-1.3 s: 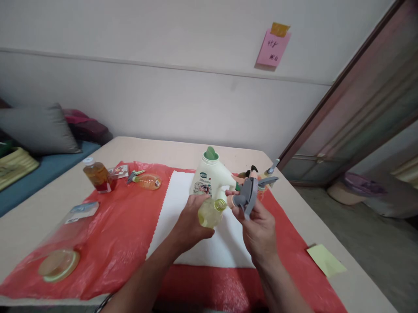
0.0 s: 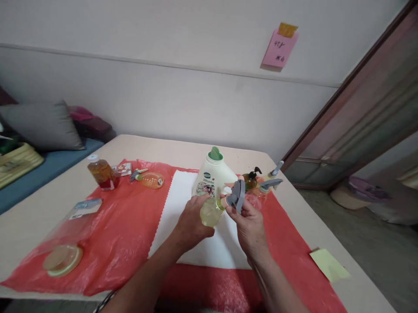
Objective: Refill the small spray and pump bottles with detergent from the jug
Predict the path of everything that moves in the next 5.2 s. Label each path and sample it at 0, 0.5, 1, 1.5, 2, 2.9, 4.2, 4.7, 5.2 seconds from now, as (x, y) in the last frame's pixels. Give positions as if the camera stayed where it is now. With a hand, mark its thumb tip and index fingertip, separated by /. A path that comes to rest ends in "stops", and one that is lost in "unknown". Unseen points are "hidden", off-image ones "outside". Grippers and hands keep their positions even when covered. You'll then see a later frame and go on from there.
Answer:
round yellow translucent spray bottle: (211, 212) (213, 215) (215, 217) (221, 220) (226, 217) (216, 214) (273, 204) stops
gray and peach trigger spray head: (236, 196) (234, 195) (234, 194) (247, 191) (270, 187) (274, 187) (290, 190) stops
ribbed yellow translucent spray bottle: (152, 180) (152, 180) (152, 180) (152, 180) (152, 180) (152, 180) (152, 180) (152, 180) (165, 184)
gray and pale green trigger spray head: (135, 175) (135, 175) (135, 175) (135, 175) (135, 175) (135, 175) (135, 175) (135, 175) (145, 167)
left hand: (208, 230)/(213, 198) (213, 234)/(214, 200) (215, 235)/(216, 202) (231, 232)/(214, 196) (233, 227)/(219, 205) (240, 231)/(214, 201) (199, 197)/(194, 194) (162, 168)/(164, 170) unknown
right hand: (226, 206)/(226, 197) (225, 207)/(225, 196) (226, 207)/(223, 197) (235, 198)/(231, 197) (261, 197)/(252, 190) (268, 196)/(253, 192) (304, 195)/(311, 196) unknown

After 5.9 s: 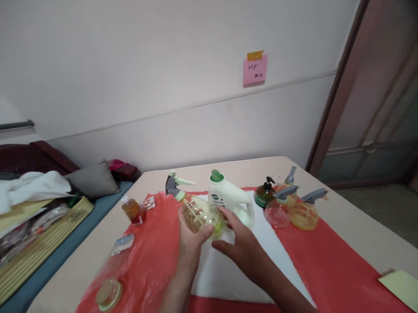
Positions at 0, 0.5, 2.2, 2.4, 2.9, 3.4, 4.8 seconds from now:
ribbed yellow translucent spray bottle: (203, 217) (211, 229) (181, 218) (183, 218) (195, 222) (205, 223) (217, 234)
gray and pale green trigger spray head: (174, 185) (188, 196) (215, 254) (214, 251) (214, 251) (214, 251) hidden
white detergent jug with green spout: (229, 199) (229, 199) (229, 199) (229, 199) (222, 201) (268, 210) (291, 217)
left hand: (212, 224)/(189, 203) (213, 229)/(204, 211) (175, 209)/(175, 210) (176, 209)/(176, 209) (190, 215)/(186, 209) (205, 233)/(200, 211) (214, 249)/(215, 225)
right hand: (216, 240)/(217, 207) (217, 237)/(218, 206) (221, 273)/(222, 261) (226, 233)/(229, 232) (222, 197)/(228, 189) (251, 225)/(272, 182) (277, 227)/(265, 196)

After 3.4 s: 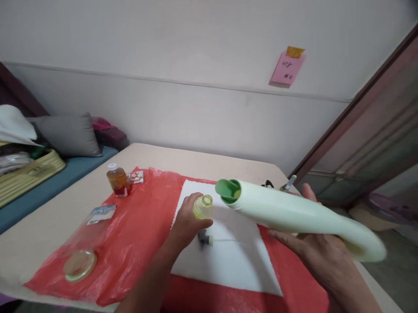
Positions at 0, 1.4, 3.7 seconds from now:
ribbed yellow translucent spray bottle: (202, 209) (213, 221) (215, 226)
white detergent jug with green spout: (294, 214) (329, 227) (331, 233)
left hand: (209, 220)/(206, 197) (214, 237)/(216, 214) (214, 242)/(218, 222)
right hand: (269, 224)/(302, 186) (299, 232)/(302, 200) (322, 239)/(289, 206)

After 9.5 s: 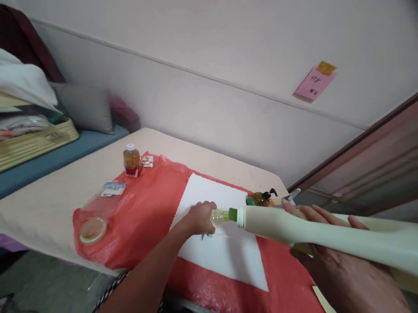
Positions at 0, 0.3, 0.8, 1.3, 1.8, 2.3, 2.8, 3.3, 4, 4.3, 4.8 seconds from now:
ribbed yellow translucent spray bottle: (217, 217) (222, 216) (215, 210) (198, 192) (192, 196) stops
gray and pale green trigger spray head: (206, 235) (206, 235) (206, 235) (206, 235) (206, 235) (210, 233) (210, 222) (220, 163) (207, 152) (193, 153) (160, 170)
white detergent jug with green spout: (323, 235) (344, 238) (335, 237) (295, 210) (268, 206) (281, 207) outside (316, 228) (286, 220) (268, 216) (254, 202)
left hand: (213, 233)/(217, 212) (215, 234)/(220, 211) (214, 226)/(217, 206) (208, 194)/(202, 183) (202, 188)/(191, 172) (213, 239)/(215, 221) (214, 234)/(217, 228) (241, 191)/(229, 171) (220, 176)/(222, 161) (206, 169)/(204, 156) (172, 176)/(169, 166)
right hand: (313, 239)/(283, 207) (319, 239)/(286, 204) (292, 230)/(289, 201) (287, 221)/(296, 207) (264, 212)/(271, 202) (275, 214)/(288, 205) (417, 262)/outside (303, 237)/(316, 207) (270, 225)/(283, 197) (259, 223)/(261, 214) (249, 205)/(254, 201)

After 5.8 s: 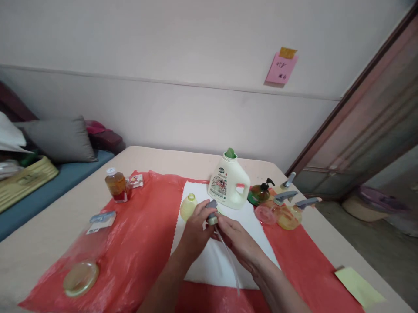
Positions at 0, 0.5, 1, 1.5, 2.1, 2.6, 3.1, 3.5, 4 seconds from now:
ribbed yellow translucent spray bottle: (188, 207) (191, 205) (206, 212) (221, 222) (228, 225) (227, 223) (242, 229) (247, 228) (235, 225)
gray and pale green trigger spray head: (212, 212) (266, 195) (318, 198) (313, 205) (262, 204) (256, 203) (279, 198) (288, 194) hidden
left hand: (212, 224)/(219, 210) (199, 213)/(183, 192) (212, 221)/(202, 204) (224, 233)/(215, 209) (232, 238)/(225, 212) (227, 230)/(222, 208) (248, 238)/(227, 211) (258, 246)/(231, 217) (251, 237)/(224, 210)
right hand: (218, 217)/(207, 219) (260, 201)/(256, 198) (295, 204)/(293, 192) (287, 215)/(285, 200) (249, 215)/(245, 205) (243, 209)/(243, 201) (265, 204)/(259, 205) (276, 200)/(269, 202) unknown

